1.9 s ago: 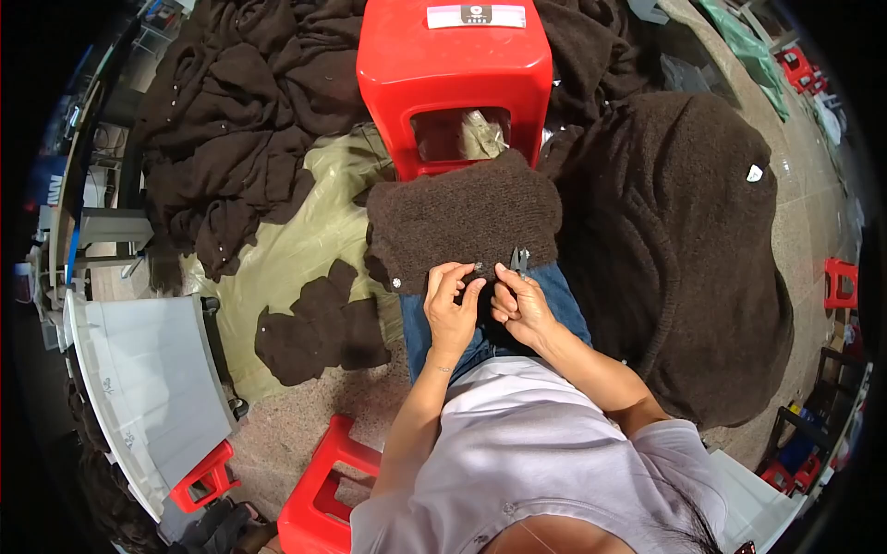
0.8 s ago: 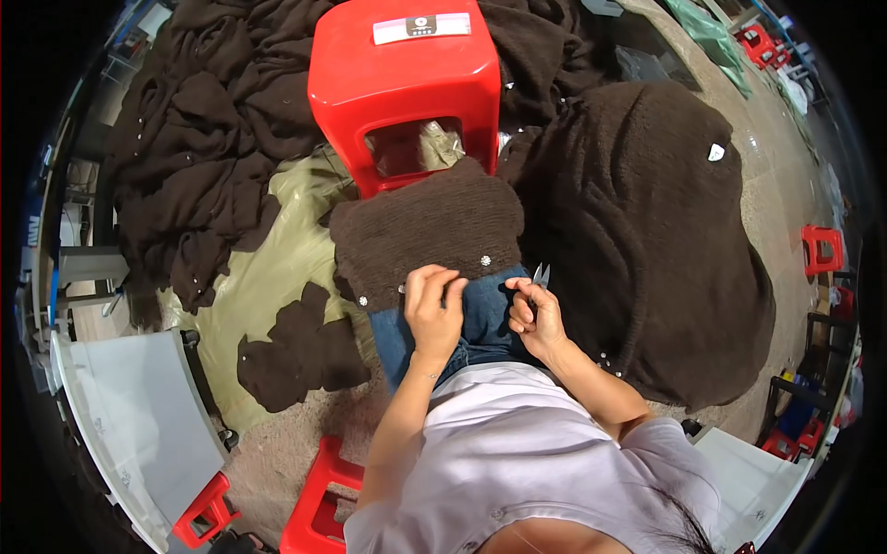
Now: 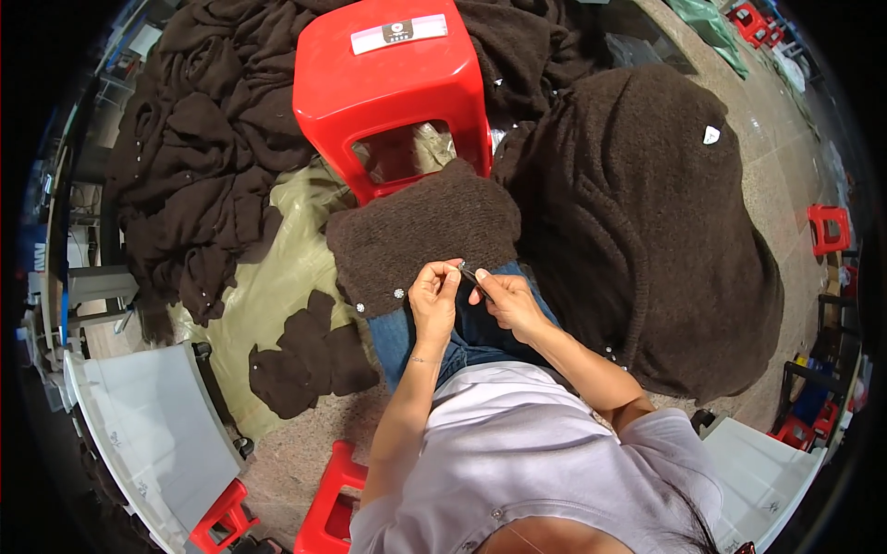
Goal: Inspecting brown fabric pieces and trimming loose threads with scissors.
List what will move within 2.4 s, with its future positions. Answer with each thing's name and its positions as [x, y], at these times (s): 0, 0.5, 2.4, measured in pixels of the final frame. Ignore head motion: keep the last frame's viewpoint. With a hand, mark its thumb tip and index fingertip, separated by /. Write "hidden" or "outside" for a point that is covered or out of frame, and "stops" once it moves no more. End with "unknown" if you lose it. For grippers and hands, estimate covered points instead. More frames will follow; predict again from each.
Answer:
brown knit cardigan with buttons: [421, 233] [419, 234] [439, 262]
left hand: [458, 269]/[456, 269] [466, 281]/[464, 282] [337, 329]/[325, 303]

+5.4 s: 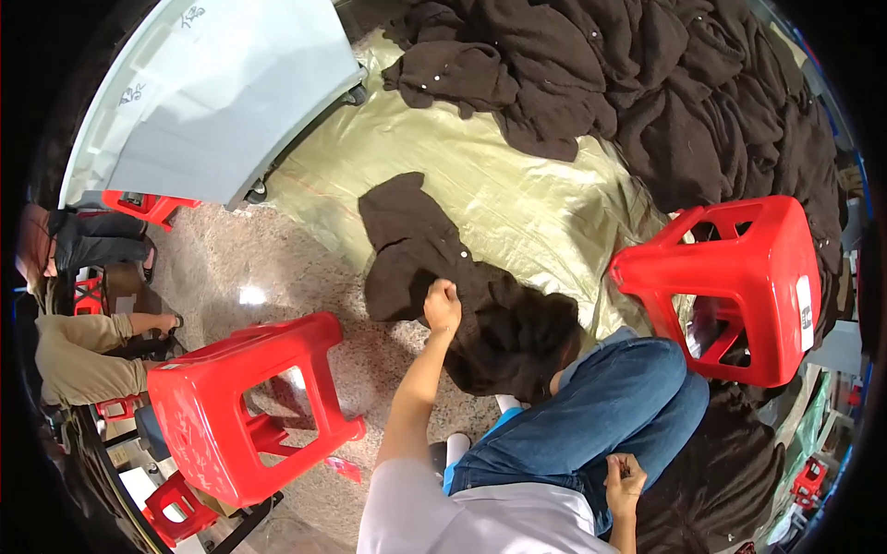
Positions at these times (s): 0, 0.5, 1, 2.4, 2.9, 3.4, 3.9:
small black thread snips: hidden hidden hidden [772, 464] [656, 487] [654, 470] [627, 453]
brown knit cardigan with buttons: [464, 298] [440, 297] [587, 350] hidden [686, 417] [718, 448] [706, 435]
left hand: [458, 286]/[455, 287] [451, 289]/[440, 276] [556, 253]/[545, 205] [658, 321]/[679, 323] [575, 364]/[582, 362] [580, 404]/[585, 383] [580, 389]/[582, 383]
right hand: [613, 457]/[610, 463] [608, 459]/[606, 463] [655, 357]/[691, 318] [770, 447]/[778, 440] [653, 478]/[663, 468] [650, 458]/[656, 448] [618, 445]/[621, 432]

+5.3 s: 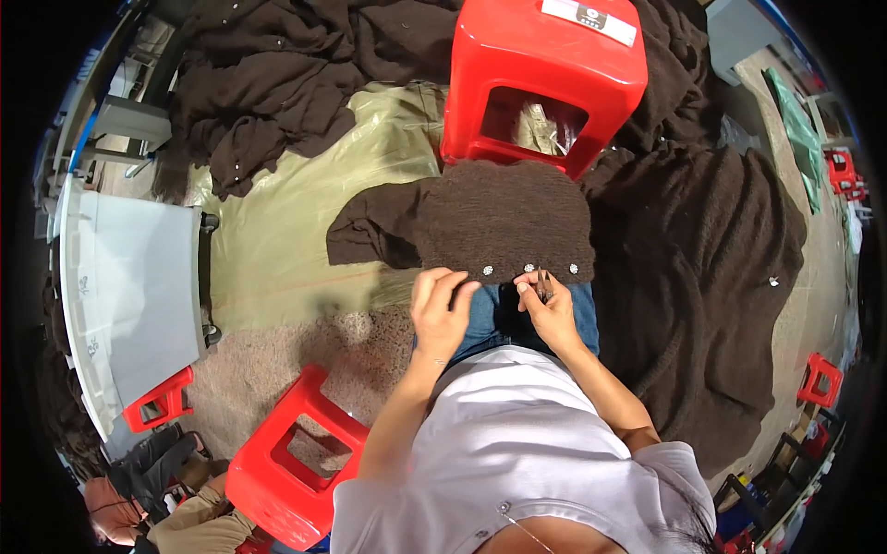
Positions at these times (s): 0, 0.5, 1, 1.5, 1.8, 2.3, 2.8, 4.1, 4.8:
small black thread snips: [542, 287] [503, 296] [484, 289] [481, 289] [481, 290] [483, 290] [569, 298] [554, 300] [528, 289]
brown knit cardigan with buttons: [485, 222] [496, 221] [498, 221] [500, 222] [500, 222] [502, 221] stops
left hand: [469, 282]/[459, 275] [474, 284]/[475, 281] [471, 284]/[473, 283] [467, 285]/[469, 285] [466, 285]/[467, 283] [467, 286]/[467, 284] [499, 277]/[500, 272] [517, 290]/[515, 287] [516, 293]/[515, 290]
right hand: [521, 285]/[518, 285] [514, 287]/[495, 308] [494, 284]/[484, 312] [490, 285]/[481, 312] [491, 288]/[483, 314] [492, 289]/[486, 314] [551, 294]/[548, 304] [543, 296]/[534, 305] [538, 284]/[524, 315]

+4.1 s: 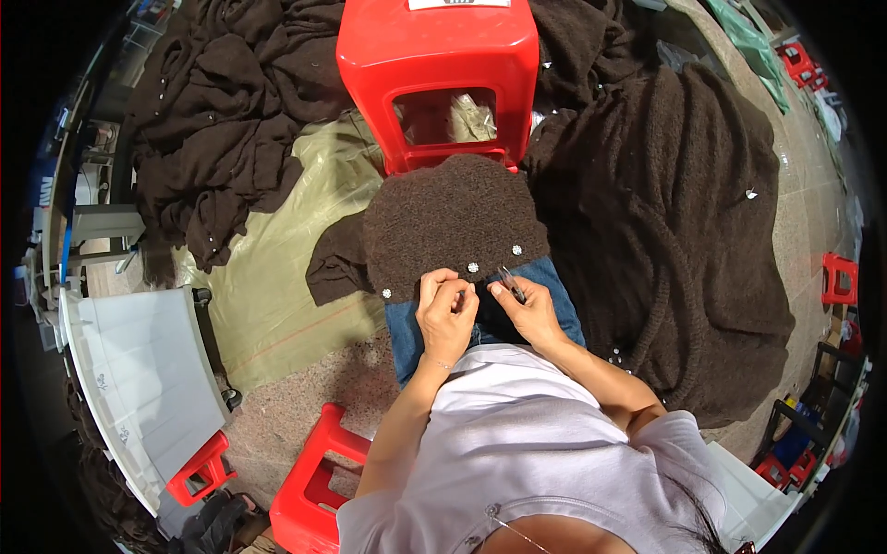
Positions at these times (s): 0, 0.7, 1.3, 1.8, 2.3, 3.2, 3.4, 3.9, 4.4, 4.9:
small black thread snips: [511, 285] [479, 283] [505, 279] [503, 260] [504, 266] [474, 280] [478, 279] [558, 267] [549, 270] [549, 266]
left hand: [469, 287]/[465, 285] [470, 289]/[467, 288] [472, 287]/[457, 277] [472, 284]/[461, 271] [463, 273]/[460, 267] [462, 276]/[463, 275] [458, 274]/[459, 272] [506, 265]/[511, 249] [486, 251]/[488, 248] [512, 261]/[510, 242]
right hand: [497, 285]/[494, 296] [488, 275]/[484, 309] [494, 274]/[497, 296] [485, 262]/[501, 286] [485, 266]/[498, 290] [484, 273]/[481, 307] [490, 278]/[489, 309] [541, 267]/[541, 279] [532, 270]/[533, 277] [531, 267]/[531, 269]

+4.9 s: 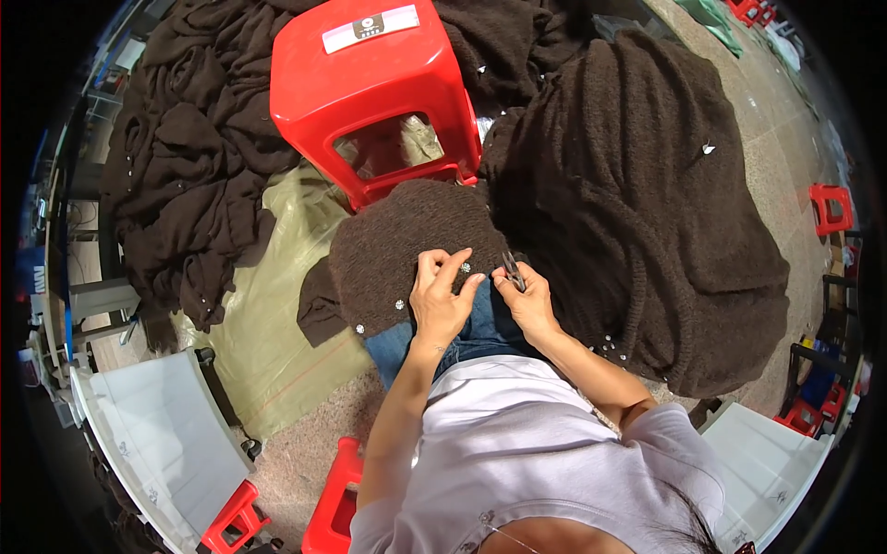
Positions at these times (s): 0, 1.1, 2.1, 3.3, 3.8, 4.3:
small black thread snips: [513, 271] [467, 274] [394, 309] [417, 309] [416, 298] [415, 293]
brown knit cardigan with buttons: [403, 248] [405, 246] [376, 264] [371, 282] [364, 281] [360, 280]
left hand: [473, 274]/[467, 257] [452, 272]/[455, 273] [364, 313]/[352, 299] [391, 330]/[386, 321] [402, 322]/[390, 311] [400, 322]/[388, 312]
right hand: [495, 276]/[495, 278] [475, 273]/[473, 304] [398, 317]/[387, 296] [410, 311]/[394, 304] [415, 298]/[402, 294] [419, 295]/[401, 281]

